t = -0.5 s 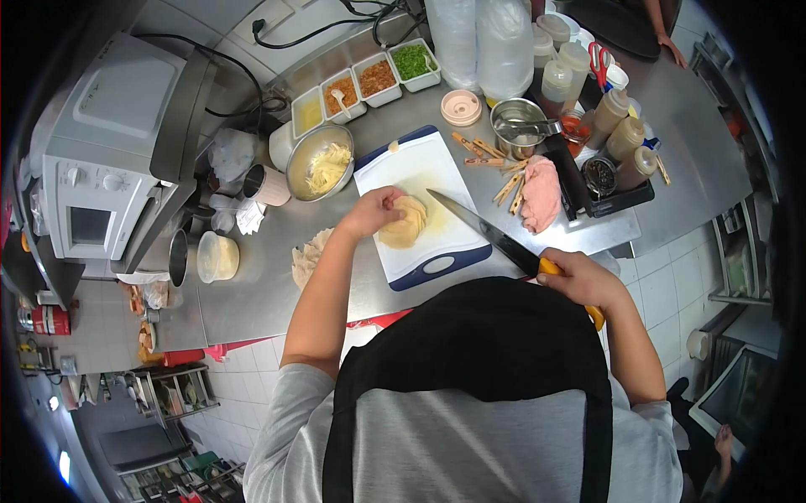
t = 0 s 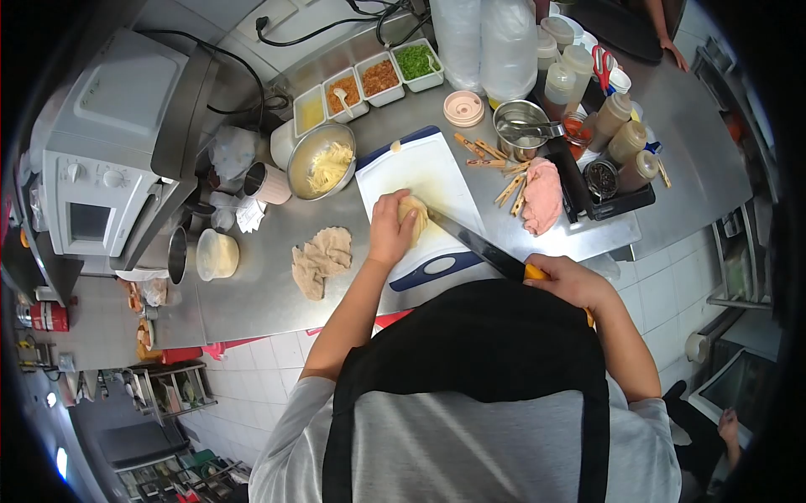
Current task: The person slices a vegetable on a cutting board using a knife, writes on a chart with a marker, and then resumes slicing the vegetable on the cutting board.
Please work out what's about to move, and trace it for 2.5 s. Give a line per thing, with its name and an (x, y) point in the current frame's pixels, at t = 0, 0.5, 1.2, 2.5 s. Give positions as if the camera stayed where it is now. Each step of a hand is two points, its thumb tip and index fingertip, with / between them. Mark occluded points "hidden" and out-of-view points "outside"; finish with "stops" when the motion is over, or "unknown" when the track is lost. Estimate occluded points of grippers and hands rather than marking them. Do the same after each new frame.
large knife with yellow handle: (504, 262) (526, 246) (514, 249) (508, 253)
left hand: (413, 214)/(408, 193) (418, 205)/(412, 178) (413, 228)/(406, 204) (411, 234)/(415, 217)
right hand: (527, 285)/(532, 275) (549, 281)/(559, 275) (548, 290)/(552, 273) (542, 290)/(548, 277)

